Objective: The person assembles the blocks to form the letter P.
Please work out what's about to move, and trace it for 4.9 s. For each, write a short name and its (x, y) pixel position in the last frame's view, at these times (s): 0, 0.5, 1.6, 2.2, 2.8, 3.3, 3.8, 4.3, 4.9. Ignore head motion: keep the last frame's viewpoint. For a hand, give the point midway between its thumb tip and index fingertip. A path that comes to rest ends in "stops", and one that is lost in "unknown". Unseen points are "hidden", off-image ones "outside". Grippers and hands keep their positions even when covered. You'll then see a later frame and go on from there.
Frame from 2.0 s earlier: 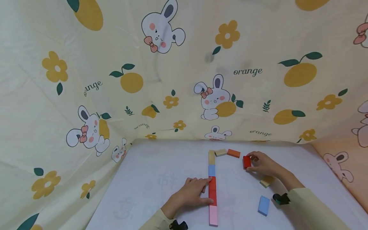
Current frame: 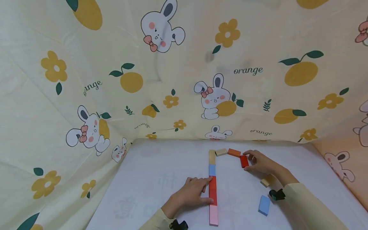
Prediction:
small pink block: hidden hidden hidden (297, 186) (296, 185) (283, 177) (265, 173) (249, 171) (234, 173)
right hand: (247, 162) (259, 161) (291, 177) (299, 185) (297, 186) (285, 176) (267, 173) (252, 172) (237, 174)

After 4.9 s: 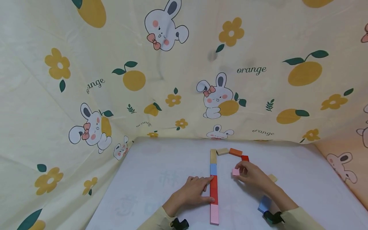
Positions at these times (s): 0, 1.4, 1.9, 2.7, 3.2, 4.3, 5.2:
small pink block: (236, 172) (220, 173) stops
light blue rectangular block: (264, 204) (264, 204) (264, 204) (264, 204) (264, 204) (264, 204) (251, 186)
right hand: (238, 174) (223, 175) (223, 175) (245, 175) (258, 186) (267, 202) (254, 187)

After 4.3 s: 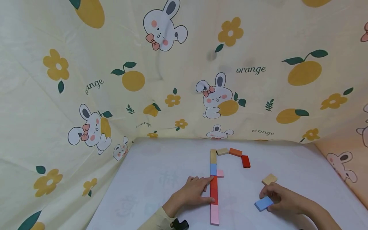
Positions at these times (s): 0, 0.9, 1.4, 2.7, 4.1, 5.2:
light blue rectangular block: (264, 204) (251, 186) (241, 176) (231, 174) stops
right hand: (267, 202) (254, 187) (244, 177) (235, 175) (235, 175) (252, 176)

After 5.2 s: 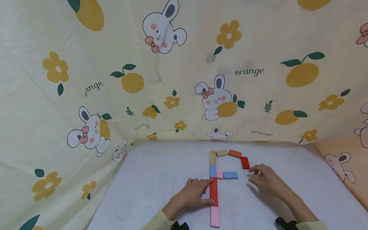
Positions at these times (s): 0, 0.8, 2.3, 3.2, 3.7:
natural wood rectangular block: hidden (269, 182) (251, 175) (245, 174) (245, 174)
right hand: (252, 177) (274, 182) (255, 177) (249, 176) (251, 175)

